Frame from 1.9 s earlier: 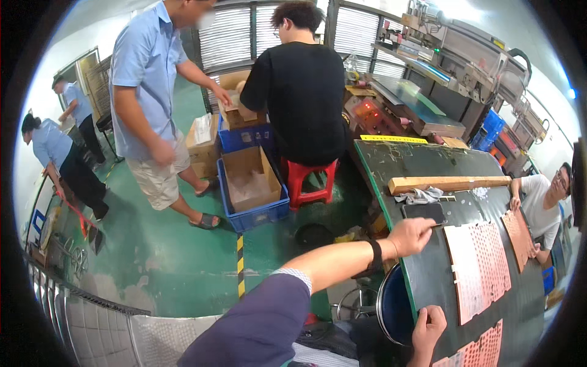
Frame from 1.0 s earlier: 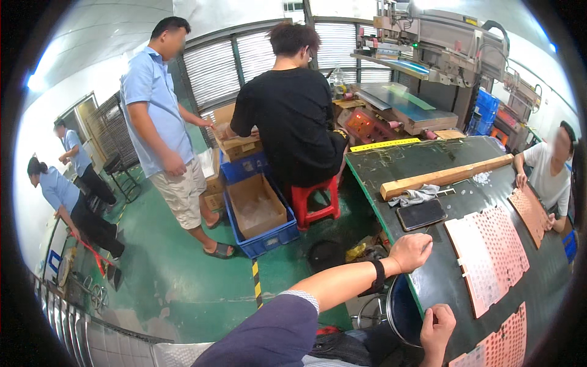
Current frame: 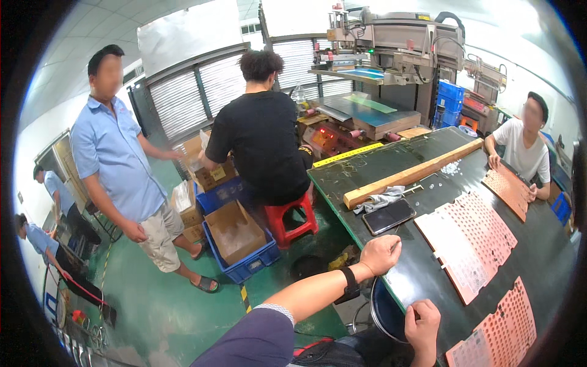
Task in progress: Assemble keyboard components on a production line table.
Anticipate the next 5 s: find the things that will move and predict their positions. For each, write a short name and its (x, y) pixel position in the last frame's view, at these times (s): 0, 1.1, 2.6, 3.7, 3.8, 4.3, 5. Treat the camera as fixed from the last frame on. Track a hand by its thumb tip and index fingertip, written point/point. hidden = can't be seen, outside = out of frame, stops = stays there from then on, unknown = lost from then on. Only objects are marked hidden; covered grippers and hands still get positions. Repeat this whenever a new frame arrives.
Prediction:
orange perforated tray: (496, 332) (496, 332) (496, 332) (501, 342) (503, 344) (501, 342) (501, 338)

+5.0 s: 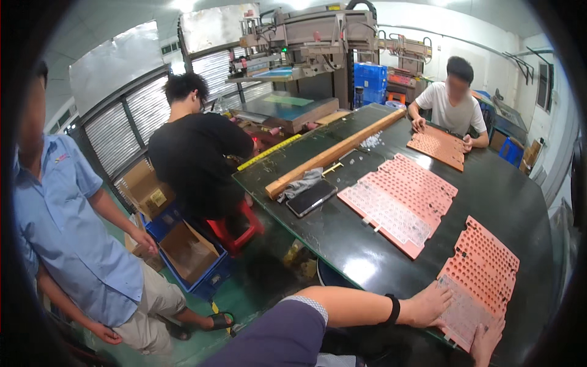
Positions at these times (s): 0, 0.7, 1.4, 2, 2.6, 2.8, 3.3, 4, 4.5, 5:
orange perforated tray: (476, 280) (476, 279) (494, 344) stops
translucent keyboard dome sheet: (463, 315) (463, 315) (466, 312) (473, 313) hidden hidden hidden outside outside outside
left hand: (441, 328)/(449, 298) (452, 341)/(467, 310) (401, 311)/(411, 283) (398, 321)/(409, 294) outside outside outside outside outside outside
right hand: (481, 329)/(501, 314) (475, 330)/(500, 308) (433, 287)/(442, 287) (484, 287)/(487, 292) unknown

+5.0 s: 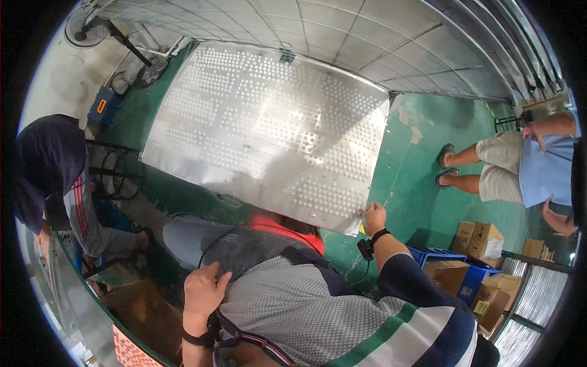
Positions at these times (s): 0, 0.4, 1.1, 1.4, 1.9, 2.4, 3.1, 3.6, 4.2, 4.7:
orange perforated tray: (130, 351) (130, 351) (130, 351) (130, 351) (130, 351) (130, 351) outside outside hidden hidden
hinged metal rack shelf: (316, 32) (316, 32) (250, 82) (258, 117) (195, 107) (195, 107) (195, 107) (195, 107) hidden hidden
left hand: (229, 276)/(216, 265) (228, 290)/(224, 278) (212, 281)/(213, 267) (198, 275)/(203, 267) (192, 255)/(197, 247) (150, 306)/(149, 300) outside outside outside outside
right hand: (368, 204)/(367, 207) (421, 89)/(425, 82) (308, 167)/(278, 135) (278, 204)/(268, 187) (242, 189)/(239, 176) (159, 258)/(153, 256) outside (167, 344)/(164, 351) outside outside

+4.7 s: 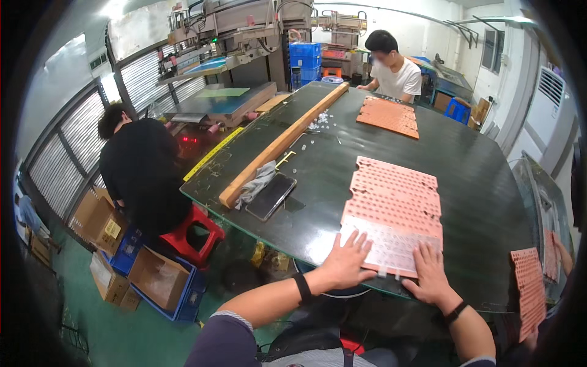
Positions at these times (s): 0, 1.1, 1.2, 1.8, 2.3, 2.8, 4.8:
orange perforated tray: (393, 215) (419, 229) (416, 226) (423, 224) (417, 234) (425, 231) (425, 231)
translucent keyboard dome sheet: (391, 248) (408, 258) (410, 254) (417, 256) (404, 265) (415, 264) hidden
left hand: (372, 271)/(367, 239) (441, 289)/(438, 255) (434, 276)/(432, 251) (397, 276)/(390, 237) (373, 276)/(375, 238) (353, 227)/(351, 231) (327, 236)/(329, 209)
right hand: (402, 281)/(417, 248) (436, 281)/(452, 254) (437, 275)/(455, 249) (446, 277)/(458, 251) (431, 279)/(458, 256) (388, 253)/(397, 250) unknown

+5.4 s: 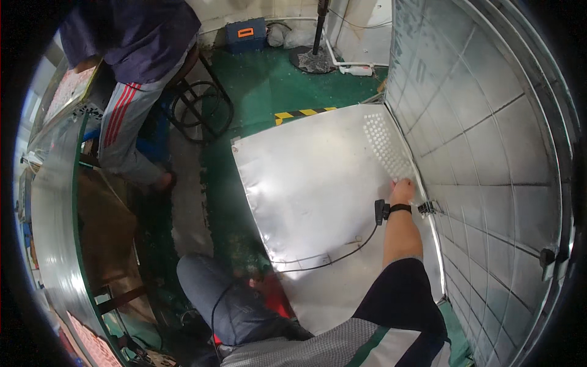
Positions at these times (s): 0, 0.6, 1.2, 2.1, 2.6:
left hand: (135, 362)/(133, 355) outside outside outside outside
right hand: (404, 179)/(403, 176) (311, 157)/(307, 155) (97, 323)/(96, 322) (89, 303)/(91, 299) (89, 298)/(91, 295)

